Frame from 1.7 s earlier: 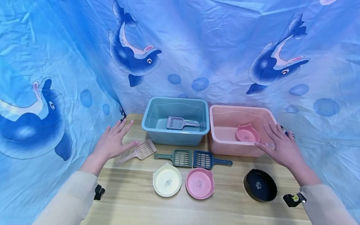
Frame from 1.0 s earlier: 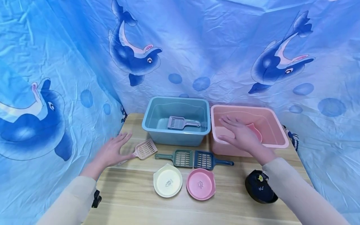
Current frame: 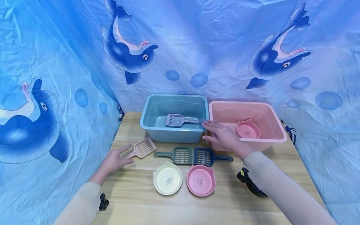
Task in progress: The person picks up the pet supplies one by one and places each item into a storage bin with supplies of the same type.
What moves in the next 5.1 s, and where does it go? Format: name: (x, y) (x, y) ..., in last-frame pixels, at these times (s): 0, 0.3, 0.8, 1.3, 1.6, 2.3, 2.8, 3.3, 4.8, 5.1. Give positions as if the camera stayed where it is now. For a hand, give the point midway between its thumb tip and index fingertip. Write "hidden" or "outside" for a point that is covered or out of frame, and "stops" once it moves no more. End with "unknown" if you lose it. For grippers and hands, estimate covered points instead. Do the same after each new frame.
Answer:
pale pink litter scoop: (142, 149) (142, 149) (142, 149) (143, 149) (142, 149) (130, 142) (127, 132) (154, 115) (182, 127) (182, 127)
left hand: (128, 154) (129, 155) (128, 156) (128, 154) (125, 155) (110, 149) (104, 139) (136, 117) (171, 119) (168, 119)

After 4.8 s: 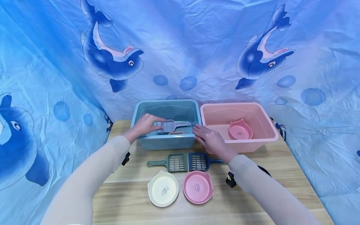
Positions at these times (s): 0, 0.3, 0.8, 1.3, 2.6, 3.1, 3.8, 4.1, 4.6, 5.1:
green litter scoop: (172, 162) (172, 162) (172, 162) (172, 162) (172, 162) (171, 163) (169, 162) (167, 161) (164, 160) (161, 155)
left hand: (161, 125) (158, 126) (150, 134) (144, 152) (151, 163) (156, 165) (154, 165) (151, 163) (145, 162) (139, 156)

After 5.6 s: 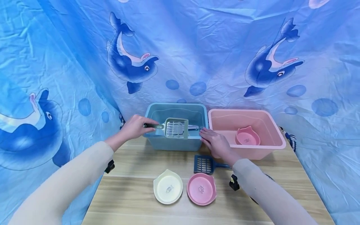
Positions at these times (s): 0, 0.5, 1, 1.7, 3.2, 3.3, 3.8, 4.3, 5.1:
green litter scoop: (172, 128) (176, 120) (180, 120) (183, 133) stops
left hand: (153, 128) (160, 120) (165, 120) (163, 124) (151, 136) stops
right hand: (196, 137) (196, 137) (197, 137) (196, 137) (199, 138) (201, 138) (210, 151) (214, 164) (219, 166)

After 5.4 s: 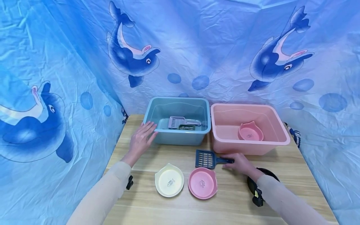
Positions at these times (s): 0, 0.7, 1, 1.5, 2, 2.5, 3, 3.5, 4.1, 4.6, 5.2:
dark blue litter scoop: (210, 159) (208, 159) (205, 157) (195, 152) (185, 122) (173, 110) (169, 124) stops
right hand: (219, 163) (218, 162) (215, 161) (207, 154) (198, 123) (183, 110) (181, 111) (183, 116) (201, 127) (214, 134) (232, 140)

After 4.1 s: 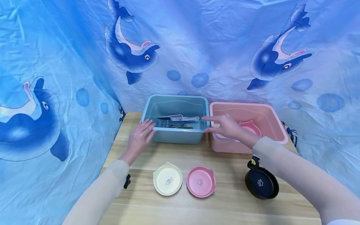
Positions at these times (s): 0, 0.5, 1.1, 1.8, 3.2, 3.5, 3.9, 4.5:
right hand: (200, 126) (214, 132) (232, 138) (253, 154) (256, 164) (262, 167) (265, 172) (265, 174)

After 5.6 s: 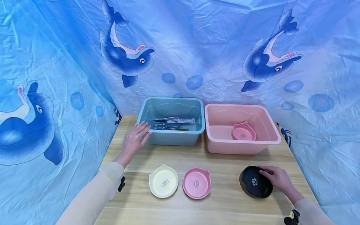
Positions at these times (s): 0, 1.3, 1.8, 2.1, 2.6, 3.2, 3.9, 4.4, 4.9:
black pet bowl: (256, 182) (240, 147) (234, 132) (233, 125) (232, 117) (230, 117) (225, 120) (223, 125) (223, 129)
right hand: (258, 171) (243, 131) (236, 115) (234, 109) (232, 102) (230, 103) (225, 108) (223, 117) (220, 121)

